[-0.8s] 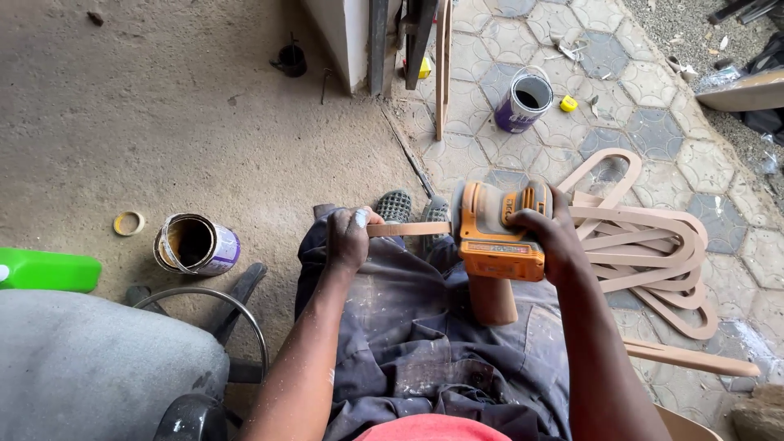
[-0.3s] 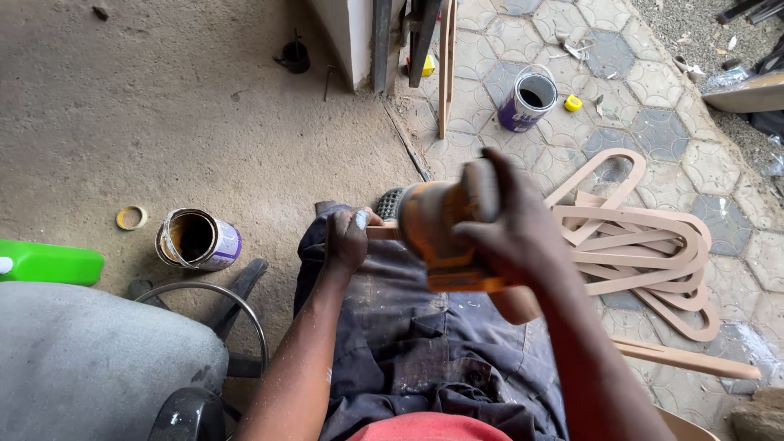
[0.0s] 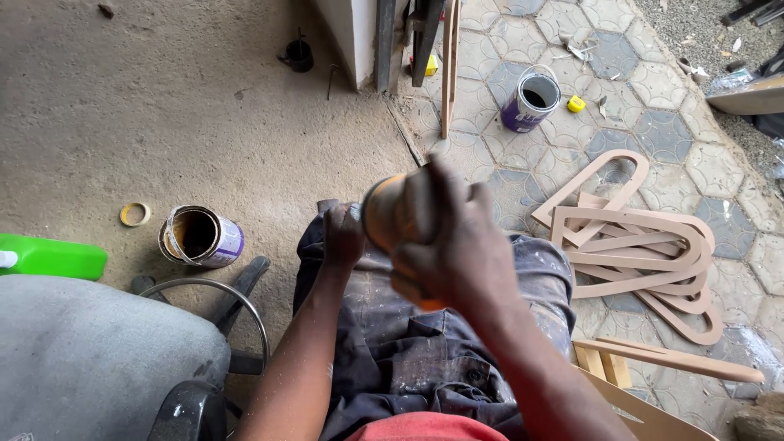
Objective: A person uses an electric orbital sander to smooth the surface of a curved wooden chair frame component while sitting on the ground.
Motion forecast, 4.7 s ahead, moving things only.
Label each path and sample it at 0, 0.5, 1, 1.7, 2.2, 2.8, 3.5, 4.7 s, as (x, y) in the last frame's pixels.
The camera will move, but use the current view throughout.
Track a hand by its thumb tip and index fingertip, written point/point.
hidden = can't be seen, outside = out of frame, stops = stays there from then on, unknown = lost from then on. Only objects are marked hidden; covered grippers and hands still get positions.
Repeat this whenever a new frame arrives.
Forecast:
orange orbital sander: (402, 220) (497, 224) (452, 202) (501, 219) (435, 243) (462, 255) (550, 254) (668, 310)
curved wooden chair frame piece: (396, 222) (411, 208) (388, 211) (411, 220) (372, 227) (388, 238) (458, 217) (439, 187)
left hand: (363, 213)/(360, 209) (367, 198)/(385, 209) (361, 197)/(370, 209) (375, 210)/(392, 219) (352, 208)/(374, 227) (358, 216)/(374, 237) (419, 196)/(427, 208) (606, 209)/(573, 216)
right hand: (405, 259)/(433, 152) (512, 204)/(535, 190) (455, 203)/(509, 137) (505, 207)/(536, 152) (439, 250)/(450, 156) (457, 254)/(466, 173) (576, 250)/(602, 211) (715, 322)/(734, 284)

